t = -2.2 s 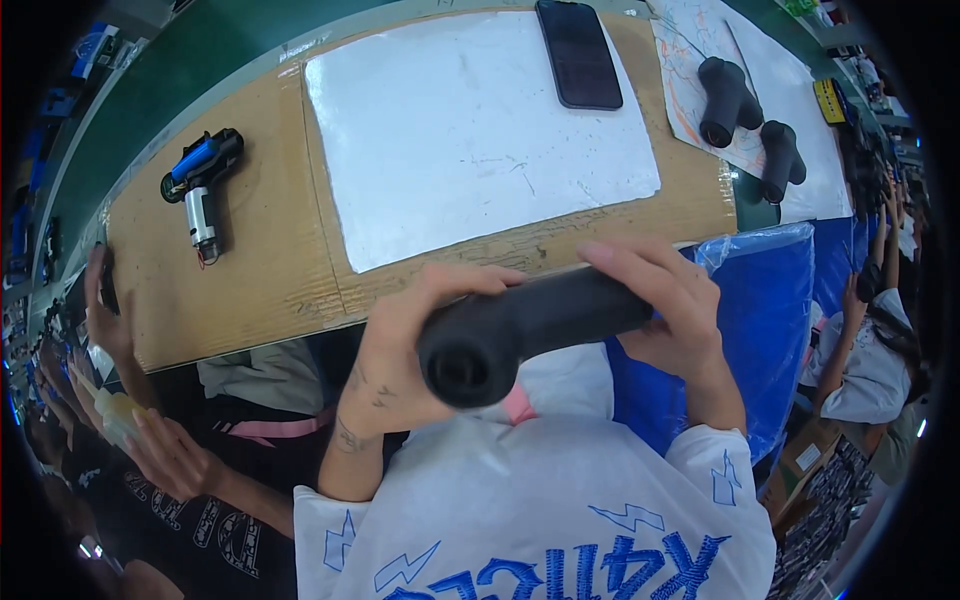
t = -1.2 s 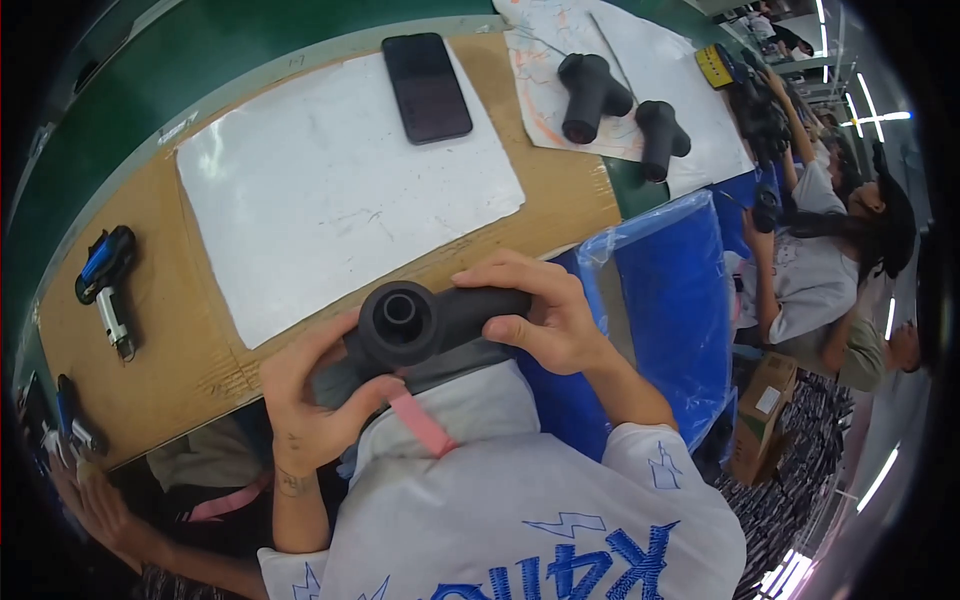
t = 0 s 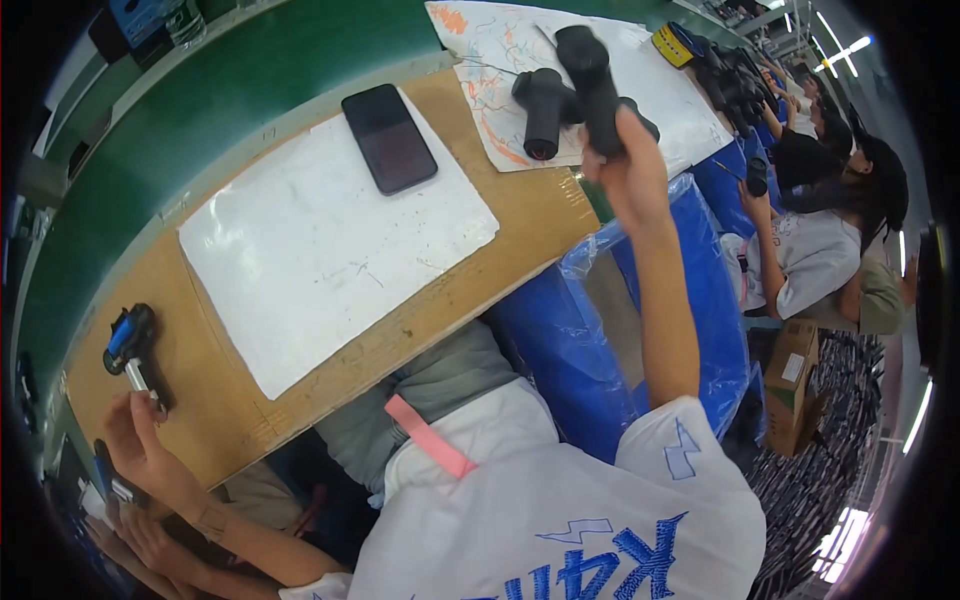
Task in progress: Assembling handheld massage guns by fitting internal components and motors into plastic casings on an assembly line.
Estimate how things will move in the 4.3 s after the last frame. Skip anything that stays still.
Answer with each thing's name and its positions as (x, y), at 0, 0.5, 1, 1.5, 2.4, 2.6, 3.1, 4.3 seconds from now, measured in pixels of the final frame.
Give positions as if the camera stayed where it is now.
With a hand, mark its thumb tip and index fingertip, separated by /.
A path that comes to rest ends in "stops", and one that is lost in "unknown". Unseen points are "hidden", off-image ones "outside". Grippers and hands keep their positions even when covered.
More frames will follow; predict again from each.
black assembled massage gun: (593, 82) (600, 109) stops
massage gun body with motor and blue battery: (134, 351) (134, 351) (186, 308) (296, 288) stops
cardboard divider sheet: (615, 315) (615, 315) (615, 315) (616, 309) (708, 579) outside outside (497, 540)
left hand: (135, 403)/(131, 392) (135, 411)/(120, 407) (179, 337)/(146, 300) (182, 312)/(179, 289) (228, 242)/(222, 241) (253, 226)/(246, 224) (265, 206)/(258, 206) (233, 193)/(232, 198)
right hand: (619, 111)/(585, 115) (610, 149)/(621, 146) (521, 332)/(532, 299) (539, 346)/(553, 313) outside outside outside (567, 567)/(569, 565)

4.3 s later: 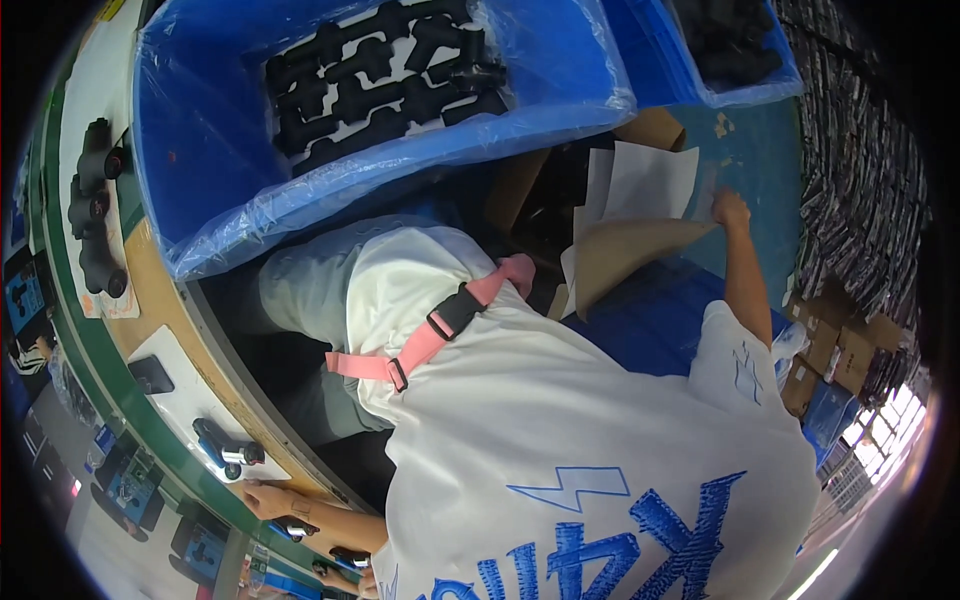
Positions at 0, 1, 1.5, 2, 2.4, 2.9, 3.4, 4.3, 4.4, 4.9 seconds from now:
massage gun body with motor and blue battery: (225, 449) (225, 449) (225, 449) (225, 449) (224, 445) (227, 442) (230, 430) (225, 438) (224, 439) (221, 431)
cardboard divider sheet: (630, 252) (557, 278) hidden hidden hidden hidden hidden hidden hidden hidden
black plastic casing half: hidden hidden hidden outside (155, 294) (190, 355) (190, 355) (189, 322) (190, 330) (214, 423)
left hand: (206, 438)/(212, 433) (249, 475)/(250, 472) (245, 453)/(247, 450) (244, 452)/(225, 454) (246, 443)/(225, 446) (263, 442)/(243, 449) (263, 440)/(242, 449) (254, 439)/(235, 447) (253, 439)/(234, 447) (248, 434)/(235, 439)
right hand: (716, 209)/(717, 202) (497, 224)/(494, 226) (480, 71)/(450, 66) outside (154, 266)/(141, 292) (262, 405)/(245, 425) (270, 393)/(263, 412) (211, 322)/(173, 342) (221, 326)/(176, 351) (232, 418)/(196, 437)

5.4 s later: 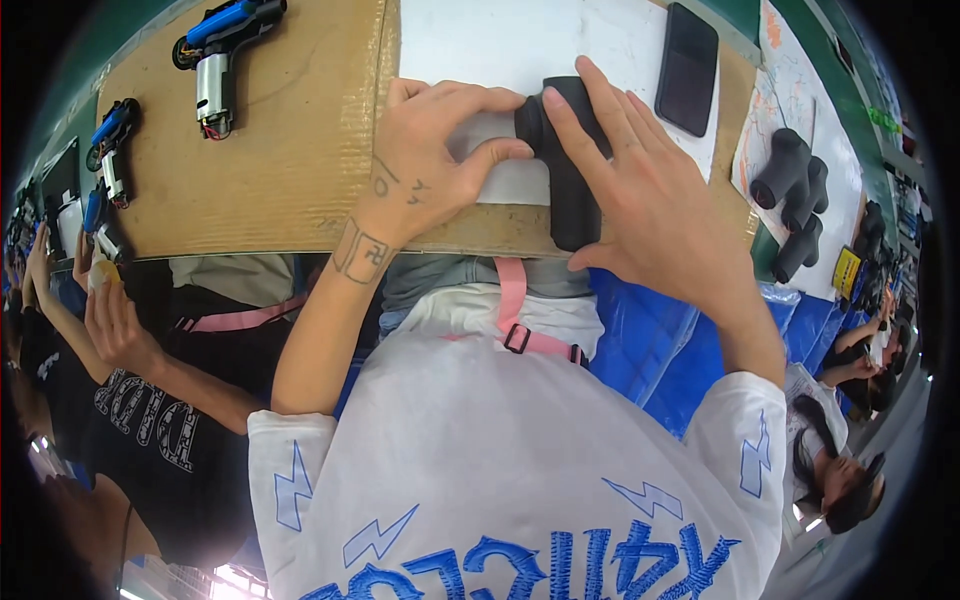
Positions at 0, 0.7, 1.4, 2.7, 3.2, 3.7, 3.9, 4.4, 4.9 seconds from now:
massage gun body with motor and blue battery: (567, 147) (573, 155) (584, 230) (821, 182) (817, 148) stops
black plastic casing half: (571, 150) (576, 160) (588, 226) (821, 182) (817, 148) stops
massage gun body with motor and blue battery: (219, 51) (219, 51) (219, 51) (219, 51) (219, 51) (326, 96) (394, 143) (530, 154) (541, 156)
black plastic casing half: hidden hidden hidden hidden hidden hidden hidden (751, 345) (678, 230)
left hand: (520, 149)/(514, 106) (406, 74)/(434, 43) (565, 251)/(581, 189) (495, 177)/(502, 154) (236, 132)/(211, 117) (348, 134)/(279, 91) (409, 189)/(345, 135) (461, 170)/(435, 88) (471, 151)/(498, 108)
right hand: (585, 235)/(549, 96) (502, 143)/(517, 32) (600, 261)/(629, 208) (817, 201)/(800, 189) (743, 307)/(735, 307) (659, 276)/(658, 264) (669, 275)/(669, 264) (774, 316)/(764, 301) (663, 214)/(688, 172)

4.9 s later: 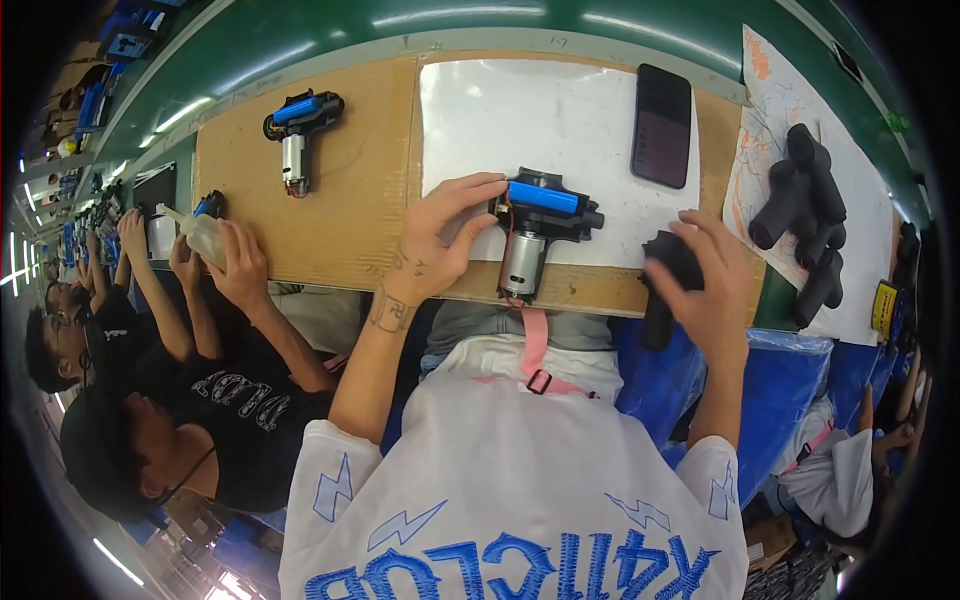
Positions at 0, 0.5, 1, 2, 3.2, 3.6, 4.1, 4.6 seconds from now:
massage gun body with motor and blue battery: (534, 222) (551, 231) (561, 237) (554, 241) (559, 244) stops
black plastic casing half: (667, 279) (667, 295) (615, 231) (692, 238) (692, 238) (692, 238) (678, 253) (574, 238)
left hand: (484, 220)/(501, 186) (500, 231)/(505, 191) (509, 244)/(512, 206) (517, 261)/(506, 213) (520, 248)/(517, 204) (527, 243)/(528, 199) (522, 242)/(531, 200) (527, 235)/(533, 200)
right hand: (658, 266)/(676, 223) (656, 365)/(674, 250) (614, 328)/(618, 181) (543, 217)/(542, 203) (563, 232)/(543, 225) (555, 210)/(543, 204) (653, 314)/(689, 211) (588, 321)/(555, 198)

